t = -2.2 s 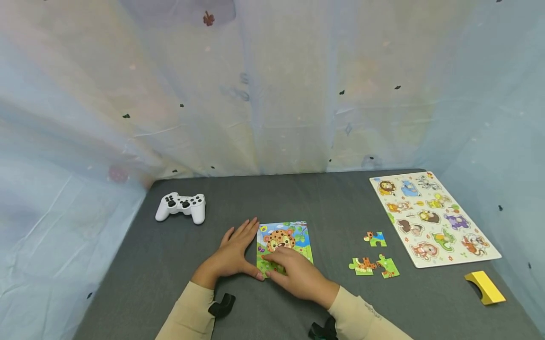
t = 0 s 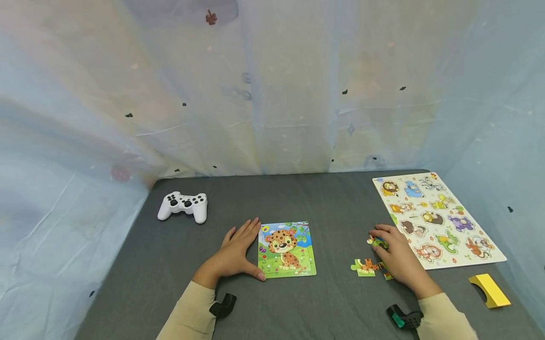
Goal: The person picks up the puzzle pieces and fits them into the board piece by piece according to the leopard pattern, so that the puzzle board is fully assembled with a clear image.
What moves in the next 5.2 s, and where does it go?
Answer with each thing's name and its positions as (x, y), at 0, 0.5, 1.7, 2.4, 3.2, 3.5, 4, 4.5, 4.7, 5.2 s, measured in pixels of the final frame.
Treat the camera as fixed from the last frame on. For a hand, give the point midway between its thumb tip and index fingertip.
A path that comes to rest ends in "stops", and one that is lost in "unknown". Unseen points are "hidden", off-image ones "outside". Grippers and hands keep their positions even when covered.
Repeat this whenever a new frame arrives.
blue and green jigsaw piece: (377, 241) (379, 240) (322, 246) (302, 241) stops
right hand: (367, 241) (369, 239) (321, 242) (298, 242) (291, 260) (296, 257) (331, 242) (382, 234) (382, 238) (357, 268)

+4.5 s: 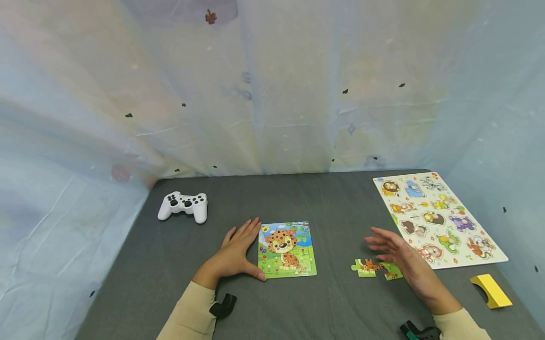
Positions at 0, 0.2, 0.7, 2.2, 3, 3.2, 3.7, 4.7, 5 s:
orange and green leopard-body jigsaw piece: (366, 267) (366, 267) (367, 267) (291, 259) (286, 261) stops
right hand: (383, 234) (383, 238) (358, 269) (288, 260) (279, 279) (279, 283) (277, 286) (293, 270) (328, 252)

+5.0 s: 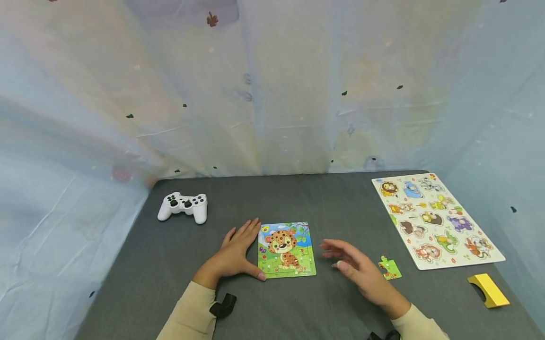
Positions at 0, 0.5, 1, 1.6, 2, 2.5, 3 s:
green corner jigsaw piece: (391, 269) (391, 269) (390, 269) (381, 270) (352, 254) (316, 256) (303, 258)
right hand: (327, 251) (395, 241) (384, 265) (379, 270) (353, 253) (315, 251) (298, 255)

